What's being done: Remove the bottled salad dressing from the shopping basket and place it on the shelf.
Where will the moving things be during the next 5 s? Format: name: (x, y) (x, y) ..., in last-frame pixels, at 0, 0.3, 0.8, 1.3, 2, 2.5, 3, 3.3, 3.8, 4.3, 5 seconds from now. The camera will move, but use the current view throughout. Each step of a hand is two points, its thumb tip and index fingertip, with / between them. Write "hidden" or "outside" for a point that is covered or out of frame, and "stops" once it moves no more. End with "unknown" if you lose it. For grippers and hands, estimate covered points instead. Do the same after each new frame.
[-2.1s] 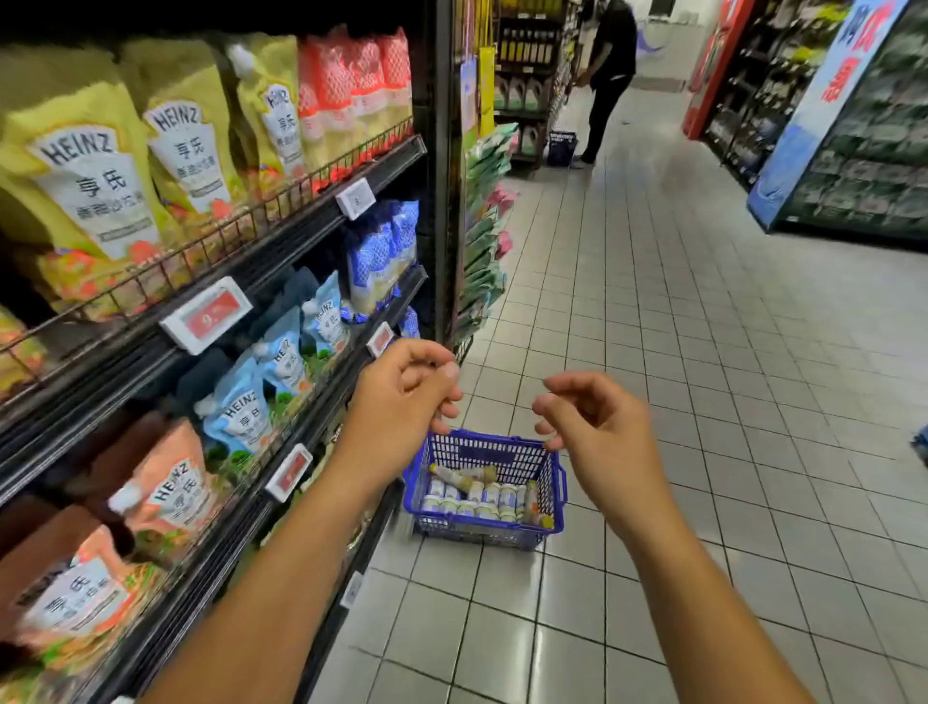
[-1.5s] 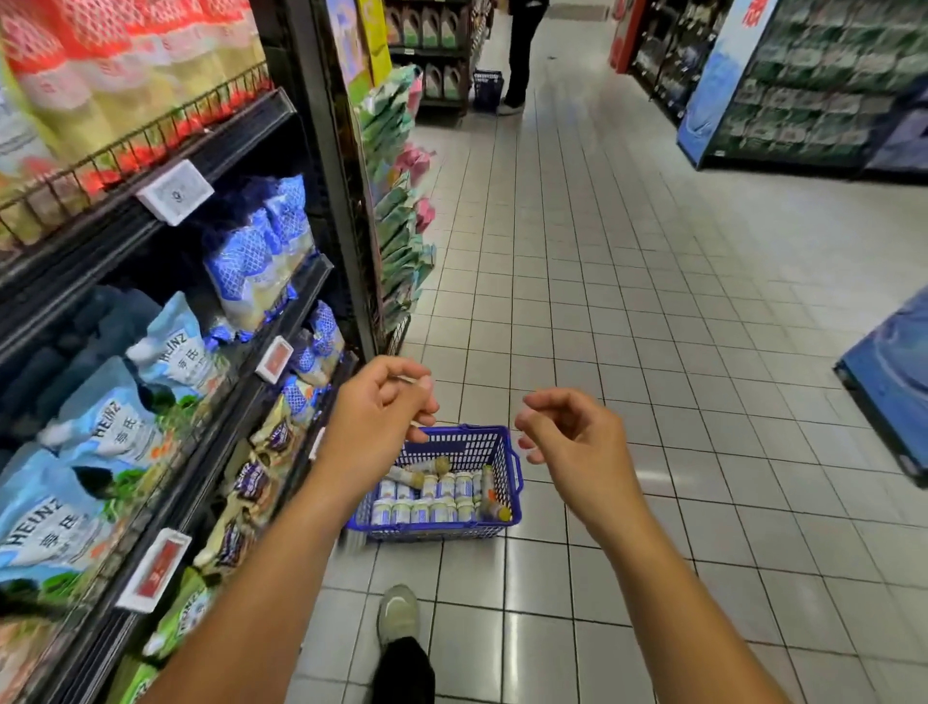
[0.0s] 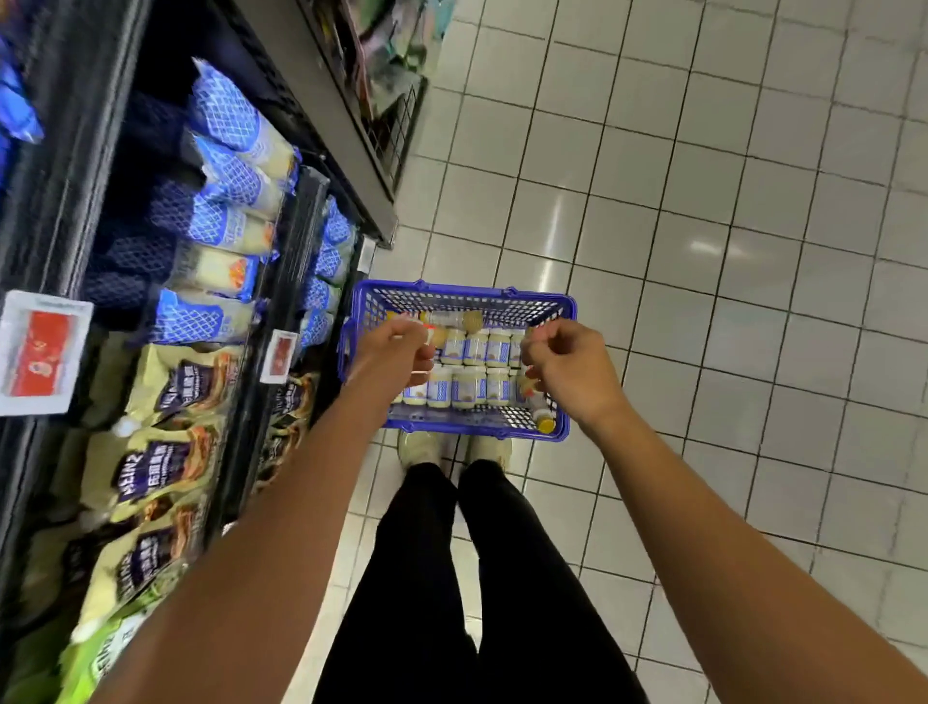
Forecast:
yellow-capped sesame dressing bottle: (412, 325) (412, 325) (412, 325) (418, 331) (443, 343) (419, 278) outside outside hidden hidden hidden
yellow-capped sesame dressing bottle: (454, 319) (454, 319) (454, 319) (449, 327) (492, 345) (529, 300) (246, 225) hidden hidden hidden hidden
left hand: (421, 329)/(426, 331) (427, 344)/(428, 345) (422, 331)/(423, 341) (430, 329)/(422, 331) (443, 352)/(453, 342) (432, 297)/(446, 277) outside/(71, 272) unknown
right hand: (534, 342)/(529, 349) (510, 336)/(506, 346) (468, 324)/(474, 325) (454, 328)/(470, 331) (469, 373)/(476, 358) (495, 365)/(477, 313) (223, 409)/(227, 254) outside unknown

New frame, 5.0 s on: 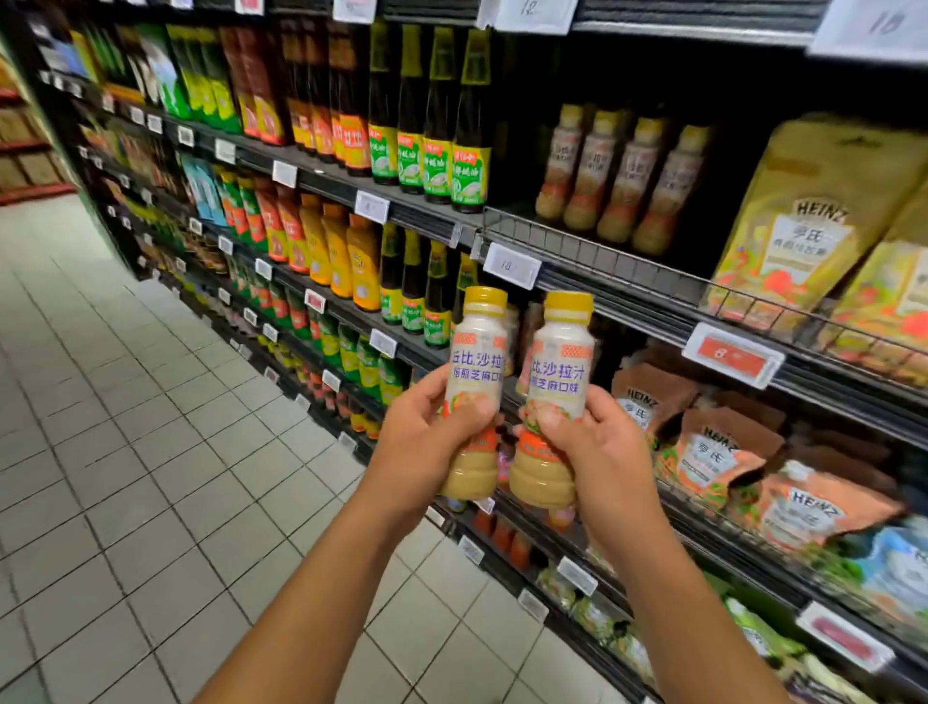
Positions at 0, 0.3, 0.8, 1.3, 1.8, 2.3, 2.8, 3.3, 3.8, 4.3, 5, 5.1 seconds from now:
yellow-capped sesame dressing bottle: (474, 393) (516, 283) (534, 181) (538, 135) (540, 171) (543, 178) (552, 177) (546, 171) (541, 185) (541, 185) hidden hidden
yellow-capped sesame dressing bottle: (555, 399) (585, 291) (603, 188) (584, 146) (573, 182) (575, 188) (585, 188) (580, 180) (575, 174) (575, 174) hidden hidden
left hand: (496, 403)/(498, 378) (532, 292)/(530, 270) (545, 185)/(548, 171) (542, 148)/(546, 121) (541, 183)/(549, 149) (538, 219)/(540, 167) (542, 217)/(542, 177) (541, 198)/(536, 159) (593, 188)/(598, 170) (776, 320)/(790, 305) outside outside
right hand: (539, 417)/(537, 386) (571, 302)/(572, 283) (591, 188)/(591, 181) (569, 148)/(575, 144) (557, 188)/(568, 182) (544, 215)/(573, 220) (555, 211)/(585, 218) (559, 202)/(583, 216) (634, 219)/(633, 208) (824, 375)/(827, 352) outside outside

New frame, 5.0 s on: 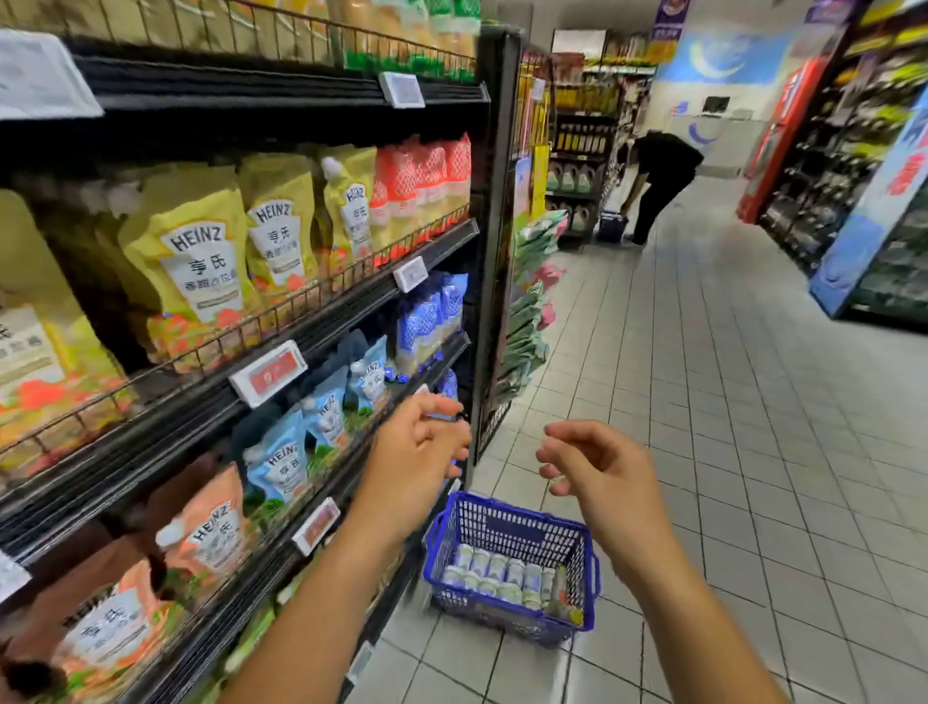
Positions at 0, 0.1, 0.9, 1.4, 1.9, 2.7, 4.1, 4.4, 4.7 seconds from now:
yellow-capped sesame dressing bottle: (560, 584) (560, 584) (560, 584) (560, 584) (560, 584) (558, 578) (542, 593) (554, 548) (570, 482)
yellow-capped sesame dressing bottle: (566, 611) (566, 611) (566, 611) (566, 611) (566, 611) (566, 618) (515, 576) (522, 525) (535, 470)
left hand: (461, 428)/(460, 413) (481, 420)/(481, 403) (514, 397)/(518, 386) (546, 439)/(549, 435) (557, 482)/(558, 485) (562, 602)/(559, 612) (522, 558)/(520, 570) (531, 513)/(530, 519) (547, 451)/(544, 470)
right hand: (545, 440)/(543, 431) (565, 434)/(561, 425) (579, 411)/(577, 407) (609, 460)/(605, 461) (603, 496)/(602, 506) (554, 570)/(558, 576) (535, 581)/(549, 576) (545, 531)/(561, 531) (562, 468)/(576, 460)

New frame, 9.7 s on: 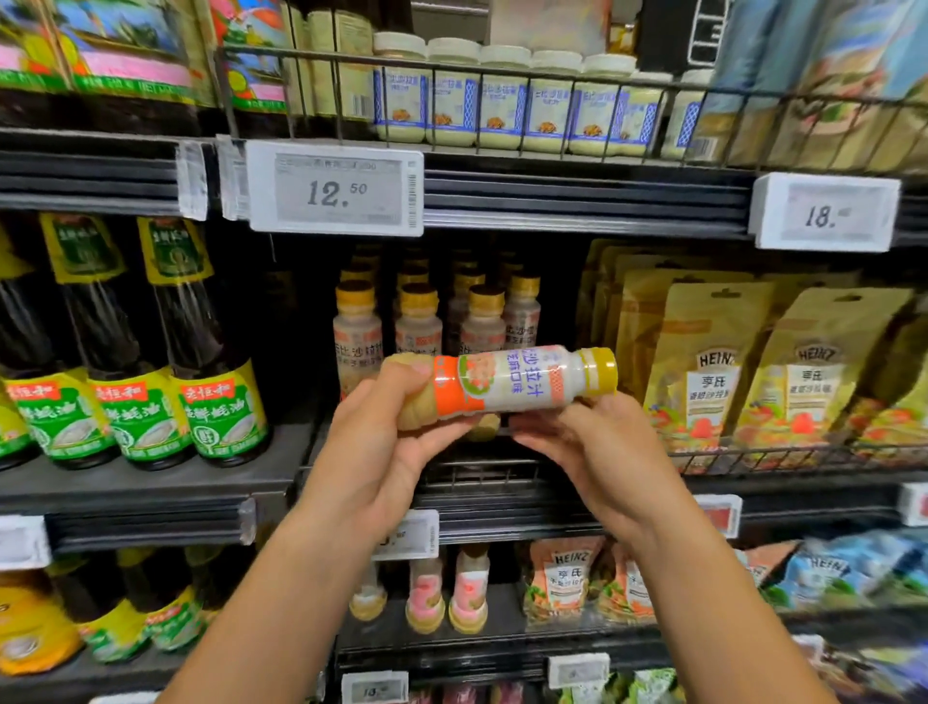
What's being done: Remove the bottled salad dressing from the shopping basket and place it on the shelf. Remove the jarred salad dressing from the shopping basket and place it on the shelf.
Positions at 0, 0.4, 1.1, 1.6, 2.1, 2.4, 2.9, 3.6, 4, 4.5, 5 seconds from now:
yellow-capped sesame dressing bottle: (500, 383) (550, 368) (536, 369) (528, 365) (528, 364) (531, 366) (531, 366) hidden hidden hidden hidden
left hand: (427, 369)/(444, 369) (527, 403)/(479, 383) (489, 395)/(458, 401) (476, 397)/(450, 407) (479, 395)/(447, 407) (496, 392)/(465, 387) (636, 492)/(635, 479) outside outside outside outside
right hand: (531, 413)/(518, 378) (547, 354)/(537, 354) (518, 384)/(537, 352) (512, 407)/(541, 390) (519, 407)/(541, 385) (544, 382)/(571, 353) (690, 510)/(693, 491) outside outside outside outside

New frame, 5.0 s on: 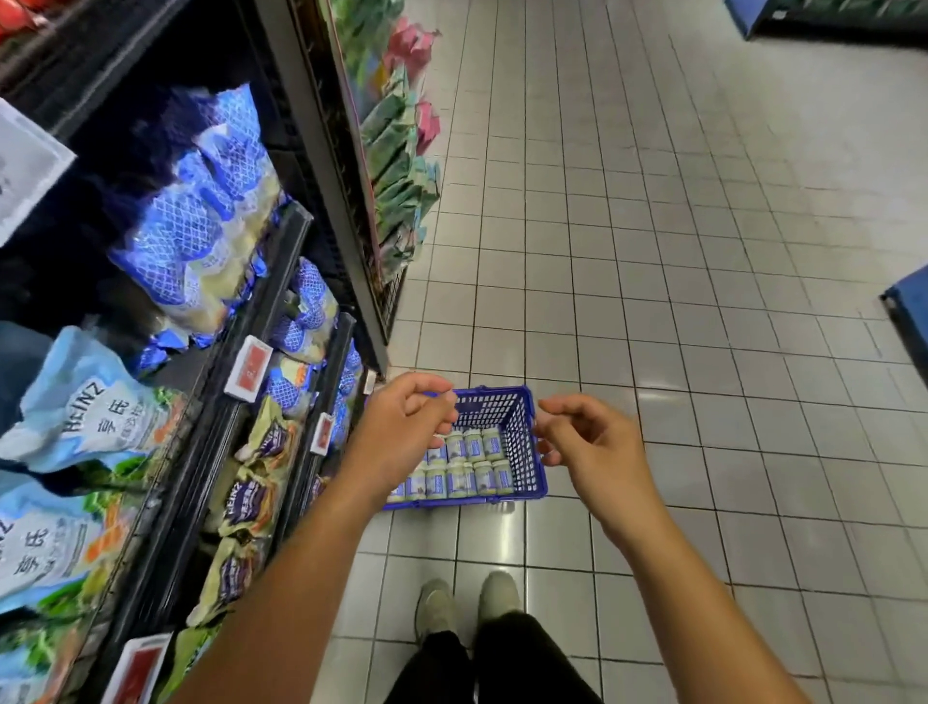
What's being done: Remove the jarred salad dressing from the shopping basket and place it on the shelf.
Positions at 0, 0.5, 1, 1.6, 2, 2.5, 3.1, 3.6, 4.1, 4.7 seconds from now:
white-lidded dressing jar with blue label: hidden (435, 477) (435, 477) (435, 477) (447, 481) (460, 465) (483, 375) (476, 258) (406, 160) (353, 116)
white-lidded dressing jar with blue label: hidden (455, 476) (455, 476) (455, 476) (466, 478) (482, 466) (510, 384) (523, 269) (483, 163) (449, 101)
left hand: (446, 394)/(452, 386) (451, 367)/(456, 362) (437, 420)/(441, 422) (433, 483)/(434, 484) (458, 476)/(445, 478) (466, 459)/(460, 462) (488, 367)/(494, 376) (490, 249)/(493, 253) (415, 146)/(421, 156) (376, 113)/(374, 113)
right hand: (543, 416)/(538, 410) (534, 363)/(530, 360) (502, 409)/(498, 412) (456, 481)/(465, 478) (454, 482)/(469, 477) (469, 470)/(482, 466) (498, 388)/(509, 385) (518, 281)/(518, 272) (463, 179)/(449, 180) (454, 122)/(420, 118)

